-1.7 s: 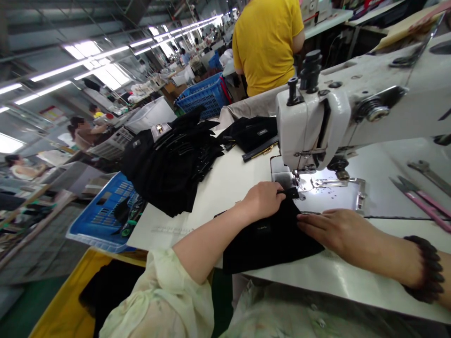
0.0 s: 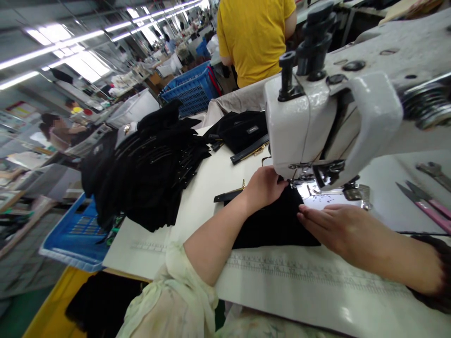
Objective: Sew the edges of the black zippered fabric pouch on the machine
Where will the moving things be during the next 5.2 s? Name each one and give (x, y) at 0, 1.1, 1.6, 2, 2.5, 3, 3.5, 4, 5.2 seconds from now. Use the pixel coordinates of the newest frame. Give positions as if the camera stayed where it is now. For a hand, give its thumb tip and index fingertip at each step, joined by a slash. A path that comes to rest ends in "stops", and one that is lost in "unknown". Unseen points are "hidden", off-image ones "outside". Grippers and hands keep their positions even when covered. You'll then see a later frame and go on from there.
black zippered fabric pouch: (269, 219) (265, 216) (265, 213) (264, 216) (264, 215) (263, 207) (257, 204) (259, 199) (257, 198)
left hand: (285, 181)/(287, 178) (286, 181)/(289, 180) (286, 178)/(289, 180) (287, 181)/(290, 182) (287, 180)/(289, 181) (282, 173)/(288, 171) (275, 169)/(284, 166) (299, 232)/(299, 219) (296, 226)/(293, 225)
right hand: (321, 221)/(301, 222) (319, 222)/(294, 217) (316, 218)/(295, 214) (318, 222)/(295, 218) (316, 221)/(294, 216) (312, 210)/(291, 204) (300, 208)/(288, 207) (337, 212)/(340, 211) (312, 240)/(307, 235)

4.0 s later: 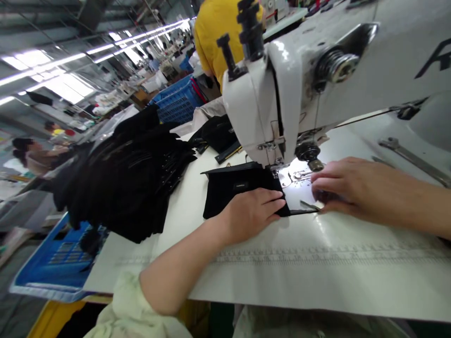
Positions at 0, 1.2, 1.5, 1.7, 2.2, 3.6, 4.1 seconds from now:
left hand: (284, 217)/(284, 206) (281, 212)/(280, 213) (282, 212)/(284, 211) (276, 204)/(282, 205) (268, 198)/(276, 199) (281, 208)/(286, 209) (283, 214)/(285, 210)
right hand: (317, 194)/(320, 193) (296, 223)/(293, 221) (303, 223)/(293, 223) (296, 219)/(289, 215) (288, 214)/(281, 205) (286, 212)/(291, 220) (295, 226)/(294, 226)

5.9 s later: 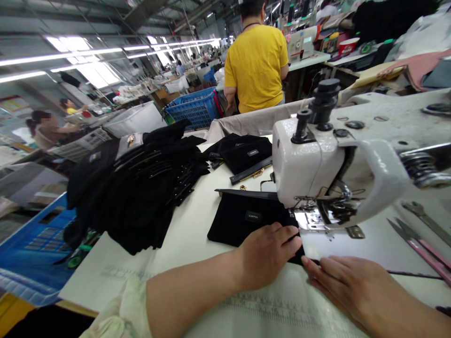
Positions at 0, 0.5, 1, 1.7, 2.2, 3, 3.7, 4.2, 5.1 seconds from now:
black zippered fabric pouch: (255, 223) (255, 222) (255, 217) (255, 211) (254, 207) (251, 199) (251, 196) (249, 197) (263, 273)
left hand: (290, 251)/(297, 242) (292, 253)/(298, 242) (288, 243)/(294, 237) (287, 244)/(293, 240) (285, 242)/(292, 235) (284, 228)/(289, 221) (283, 222)/(286, 214) (284, 222)/(287, 214) (288, 261)/(289, 229)
right hand: (318, 277)/(305, 265) (318, 279)/(304, 264) (318, 266)/(303, 254) (317, 255)/(299, 244) (313, 254)/(297, 242) (308, 250)/(297, 232) (305, 249)/(295, 233) (305, 250)/(295, 232) (308, 251)/(295, 233)

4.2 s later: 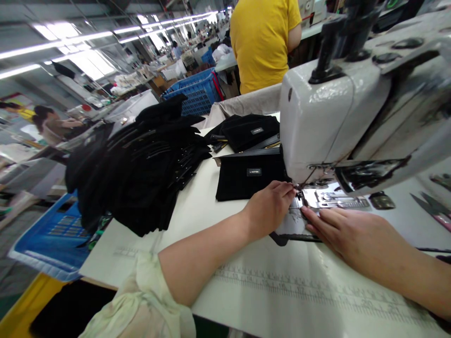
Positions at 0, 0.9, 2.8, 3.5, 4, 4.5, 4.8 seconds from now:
black zippered fabric pouch: (254, 177) (270, 251) (277, 243) (292, 280) (290, 264) (283, 269) (285, 267)
left hand: (291, 202)/(295, 194) (296, 239)/(296, 208) (283, 212)/(290, 205) (297, 226)/(298, 211) (303, 250)/(306, 234) outside/(321, 314) outside/(331, 324)
right hand: (315, 227)/(303, 210) (318, 229)/(303, 212) (318, 243)/(308, 235) (329, 258)/(315, 234) (335, 277)/(335, 285) outside outside

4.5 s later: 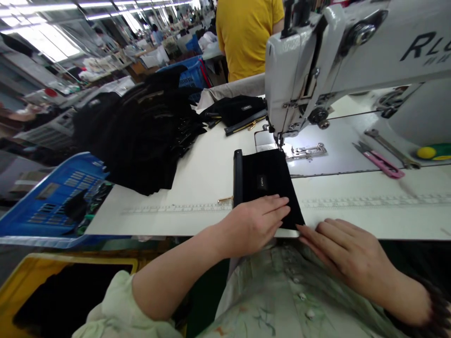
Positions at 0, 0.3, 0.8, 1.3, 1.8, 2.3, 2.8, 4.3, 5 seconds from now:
black zippered fabric pouch: (266, 191) (268, 190) (269, 190) (270, 191) (269, 191) (269, 189) (269, 188) (264, 176) (261, 156)
left hand: (282, 223)/(290, 210) (286, 228)/(297, 217) (286, 230)/(297, 220) (288, 231)/(299, 221) (287, 231)/(298, 221) (296, 233)/(297, 220) (293, 228)/(298, 216) (284, 179)/(282, 166) (281, 173)/(281, 166)
right hand: (306, 236)/(301, 231) (307, 236)/(304, 242) (308, 239)/(304, 241) (308, 239)/(304, 240) (323, 245)/(319, 241) (319, 238)/(311, 230) (311, 224)/(307, 229) unknown

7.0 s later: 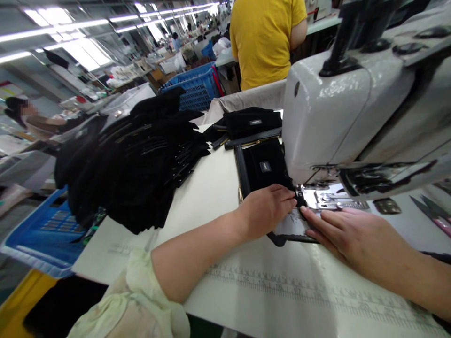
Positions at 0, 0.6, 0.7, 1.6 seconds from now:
left hand: (288, 208)/(293, 202) (288, 201)/(292, 196) (287, 201)/(292, 195) (287, 199)/(288, 190)

